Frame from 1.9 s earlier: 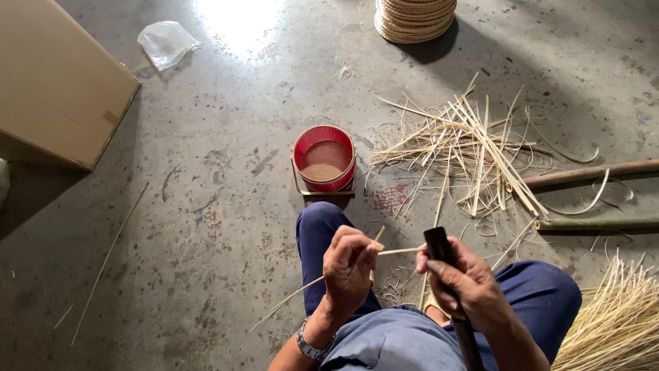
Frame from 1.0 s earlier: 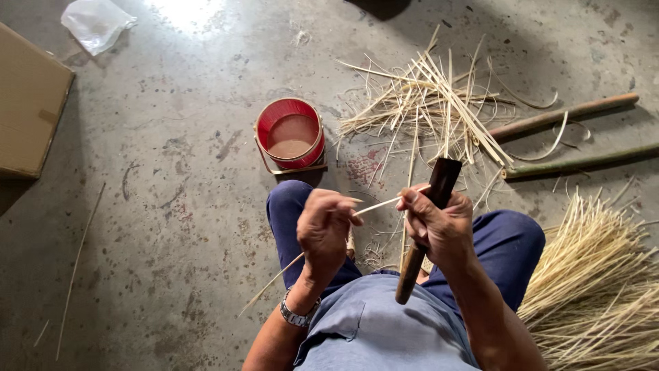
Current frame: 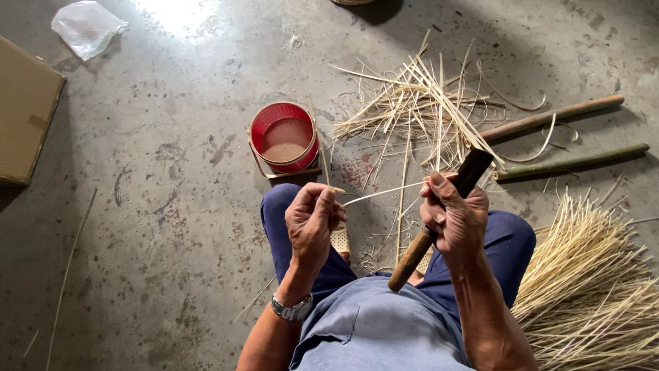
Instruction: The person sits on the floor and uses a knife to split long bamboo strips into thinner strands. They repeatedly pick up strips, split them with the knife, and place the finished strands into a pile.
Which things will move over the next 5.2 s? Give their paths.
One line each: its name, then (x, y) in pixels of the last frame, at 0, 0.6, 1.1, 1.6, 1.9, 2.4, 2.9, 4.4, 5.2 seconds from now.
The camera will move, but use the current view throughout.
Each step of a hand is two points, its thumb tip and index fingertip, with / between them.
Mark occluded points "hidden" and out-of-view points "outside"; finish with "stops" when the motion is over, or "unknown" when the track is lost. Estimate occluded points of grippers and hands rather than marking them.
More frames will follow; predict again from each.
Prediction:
dark knife with wooden handle: (441, 218) (408, 215) (417, 210) (403, 218) (410, 215) (404, 223) (404, 222) (400, 224) (400, 231)
thin pale bamboo strip: (376, 194) (383, 184) (403, 174) (406, 174) (411, 172) (406, 154) (415, 156) (419, 162) (430, 165)
left hand: (333, 195)/(340, 196) (349, 211)/(352, 208) (356, 214)/(357, 210) (347, 202)/(353, 202) (350, 207)/(357, 208) (356, 206)/(358, 208) (356, 220)/(361, 221) (351, 227)/(361, 232) (355, 228)/(365, 230)
right hand: (439, 179)/(433, 183) (395, 182)/(390, 181) (416, 170)/(413, 171) (393, 183)/(385, 183) (404, 182)/(397, 180) (390, 192)/(383, 189) (387, 189)/(384, 189) (379, 198)/(372, 201) (376, 209)/(370, 209)

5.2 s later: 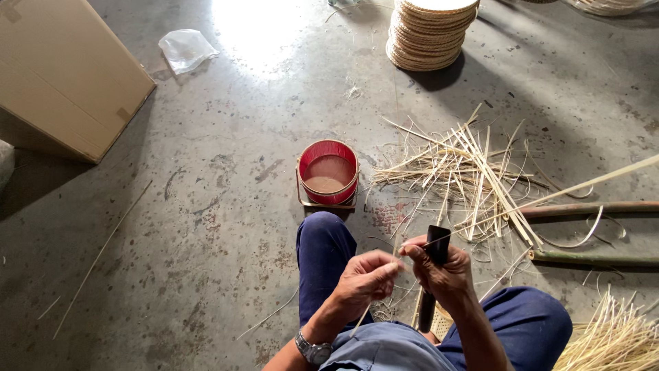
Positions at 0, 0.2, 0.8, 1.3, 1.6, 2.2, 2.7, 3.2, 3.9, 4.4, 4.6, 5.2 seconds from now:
dark knife with wooden handle: (431, 278) (431, 281) (449, 273) (454, 280) (435, 275) (443, 270) (429, 273) (433, 270) (430, 278) stops
thin pale bamboo strip: (474, 224) (475, 224) (494, 229) (498, 239) (501, 219) (520, 216) (522, 193) (526, 195) (502, 212) (512, 246) (509, 218) (450, 173)
left hand: (389, 264)/(398, 268) (388, 263)/(396, 273) (391, 269)/(401, 279) (373, 245)/(383, 249) (394, 255)/(403, 260) (384, 243)/(395, 247) (377, 237)/(389, 243) (374, 237)/(385, 245) (391, 250)/(399, 255) (393, 242)/(403, 246) (387, 238)/(398, 243) (405, 256)/(414, 244)
right hand: (413, 252)/(406, 250) (413, 254)/(406, 253) (444, 243)/(429, 242) (457, 251)/(442, 247) (419, 246)/(413, 247) (435, 247)/(425, 245) (415, 252)/(408, 251) (416, 248)/(410, 247) (413, 252)/(407, 251) (409, 257)/(405, 252) stops

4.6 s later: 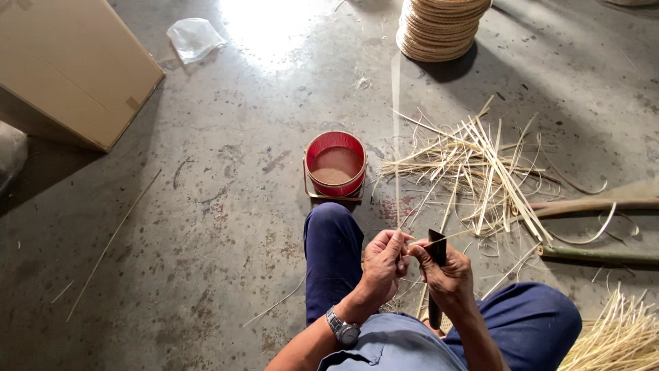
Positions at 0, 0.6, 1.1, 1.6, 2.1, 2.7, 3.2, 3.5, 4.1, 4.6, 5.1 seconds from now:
dark knife with wooden handle: (436, 278) (437, 276) (436, 274) (446, 279) (512, 317) outside outside (488, 335) (432, 269) (430, 275) (422, 273)
thin pale bamboo strip: (520, 216) (462, 169) (444, 146) (455, 168) (560, 202) outside hidden hidden hidden hidden hidden
thin pale bamboo strip: (444, 222) (444, 222) (444, 222) (444, 222) (444, 222) (444, 222) (444, 222) (444, 222) (444, 222) (444, 222) (440, 209)
left hand: (396, 232)/(406, 238) (413, 251)/(422, 239) (394, 233)/(399, 222) (423, 265)/(425, 260) (452, 291)/(456, 280) (411, 268)/(413, 264) (406, 268)/(406, 265) (409, 273)/(409, 267) (415, 195)/(413, 186) (428, 228)/(430, 211) (426, 232)/(426, 217)
right hand: (415, 254)/(412, 250) (415, 252)/(411, 250) (419, 245)/(414, 245) (432, 242)/(431, 244) (510, 279)/(509, 278) outside outside (506, 300)/(490, 292) (432, 240)/(428, 244) (433, 248)/(435, 252) (422, 247)/(422, 248)

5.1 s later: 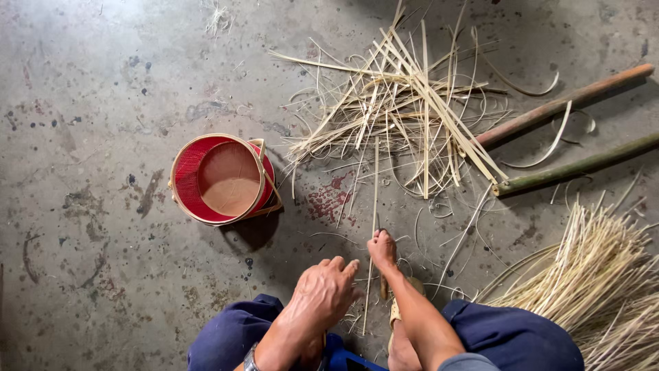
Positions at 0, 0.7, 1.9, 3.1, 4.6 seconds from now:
dark knife with wooden handle: (383, 265) (354, 370) outside outside outside
thin pale bamboo strip: (374, 216) outside outside outside outside
left hand: (360, 295)/(354, 265) outside/(269, 329) outside outside outside
right hand: (375, 232)/(376, 231) (344, 357)/(342, 356) outside outside outside

